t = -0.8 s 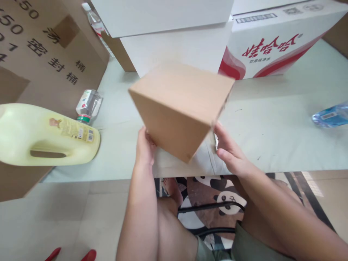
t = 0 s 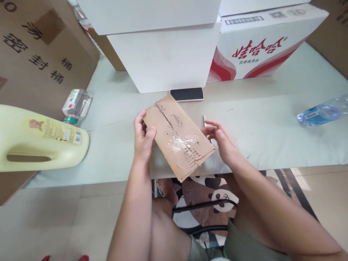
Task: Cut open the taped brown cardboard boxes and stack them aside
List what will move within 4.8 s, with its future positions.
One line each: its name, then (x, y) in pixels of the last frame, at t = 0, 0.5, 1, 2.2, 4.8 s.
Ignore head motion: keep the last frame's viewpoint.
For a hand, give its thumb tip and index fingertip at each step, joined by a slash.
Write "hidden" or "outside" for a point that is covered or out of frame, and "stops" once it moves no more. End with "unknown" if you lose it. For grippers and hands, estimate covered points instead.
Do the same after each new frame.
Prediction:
small taped brown cardboard box: (178, 136) (178, 136) (179, 136) (177, 138) (180, 129)
white utility knife: (205, 122) (207, 130) (254, 155) (231, 170) hidden
left hand: (155, 129)/(145, 112) (154, 128)/(146, 114) (154, 129)/(146, 113) (156, 129)/(147, 115) (144, 125)/(154, 128)
right hand: (210, 132)/(200, 125) (210, 138)/(206, 125) (259, 156)/(228, 146) (207, 158)/(197, 158) (201, 141)/(197, 134)

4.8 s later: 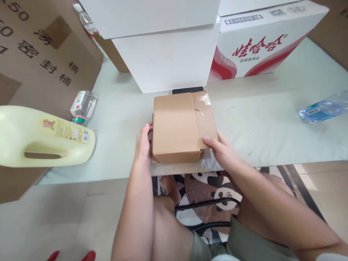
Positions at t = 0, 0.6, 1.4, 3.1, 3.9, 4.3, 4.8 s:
small taped brown cardboard box: (182, 127) (182, 123) (181, 124) (165, 128) (246, 83) (301, 53) (301, 53)
left hand: (148, 124)/(157, 126) (142, 127)/(150, 126) (142, 125)/(152, 125) unknown
right hand: (202, 137)/(199, 131) (202, 147)/(203, 144) (212, 130)/(211, 140) (217, 142)/(212, 146) unknown

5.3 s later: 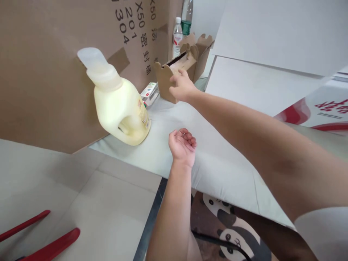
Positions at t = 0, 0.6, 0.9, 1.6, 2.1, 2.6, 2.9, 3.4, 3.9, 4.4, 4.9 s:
small taped brown cardboard box: (174, 75) (203, 118) (249, 161) (273, 164) (270, 162) (253, 154) (264, 143) (290, 159) (280, 174) (270, 172) (277, 175)
white utility knife: (273, 168) (273, 168) (273, 168) (273, 168) (273, 168) (273, 168) (273, 168) (273, 168) (273, 168) (273, 160) outside
left hand: (176, 131)/(185, 132) (163, 137)/(168, 140) (192, 130)/(191, 126) unknown
right hand: (172, 90)/(169, 84) (241, 132)/(243, 132) (298, 185)/(313, 190) (337, 198)/(331, 199) (302, 179)/(332, 161) (305, 178)/(306, 159) (294, 186)/(272, 162) (324, 188)/(307, 164) (313, 191)/(282, 168) (274, 173)/(265, 161) outside

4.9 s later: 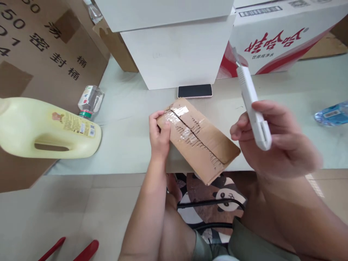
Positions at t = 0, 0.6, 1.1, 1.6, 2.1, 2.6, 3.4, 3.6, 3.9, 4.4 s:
small taped brown cardboard box: (197, 141) (198, 140) (195, 139) (198, 140) (185, 136) (175, 142) (186, 126) (192, 124) (186, 124) (188, 122)
white utility knife: (251, 100) (225, 139) (201, 138) (231, 152) (228, 122) (219, 116) stops
left hand: (169, 121)/(164, 114) (172, 122)/(167, 115) (172, 123)/(168, 116) (172, 123)/(168, 116) (147, 117)/(148, 115) (141, 118)/(143, 115) (163, 121)/(161, 117) (163, 123)/(160, 120) (160, 123)/(157, 120) (153, 121)/(161, 121)
right hand: (254, 128)/(244, 112) (221, 146)/(216, 137) (199, 147)/(189, 134) (236, 151)/(219, 142) (219, 130)/(221, 120) (216, 134)/(204, 136) (215, 131)/(212, 121) (231, 123)/(227, 111) (222, 131)/(217, 115) (218, 128)/(225, 112)

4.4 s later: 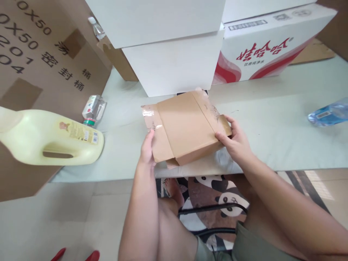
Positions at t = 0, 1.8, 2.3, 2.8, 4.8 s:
small taped brown cardboard box: (186, 127) (193, 130) (244, 96) (314, 48) (314, 48)
left hand: (153, 127)/(161, 126) (128, 126)/(142, 124) (141, 123)/(149, 128) (142, 125)/(150, 127) (117, 137)/(121, 137)
right hand: (214, 131)/(221, 116) (246, 125)/(245, 134) unknown

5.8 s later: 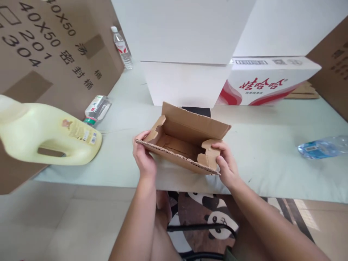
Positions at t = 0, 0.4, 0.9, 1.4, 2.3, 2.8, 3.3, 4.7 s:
small taped brown cardboard box: (182, 143) (196, 146) (207, 156) (236, 190) (209, 153) (214, 172) (216, 174) (218, 171)
white utility knife: (212, 142) (212, 142) (212, 142) (212, 142) (212, 142) (212, 142) (214, 140) (285, 170)
left hand: (138, 136)/(147, 136) (158, 139)/(160, 138) (169, 159)/(165, 155) (196, 184)/(184, 166) (191, 184)/(197, 182) (224, 207)/(220, 183) (224, 208)/(224, 182) (236, 202)/(233, 185)
right hand: (216, 156)/(211, 147) (223, 159)/(221, 152) (246, 176)/(246, 163) (313, 201)/(281, 188) (270, 211)/(238, 177) (251, 180)/(232, 165) (223, 160)/(220, 155) (334, 167)/(287, 176)

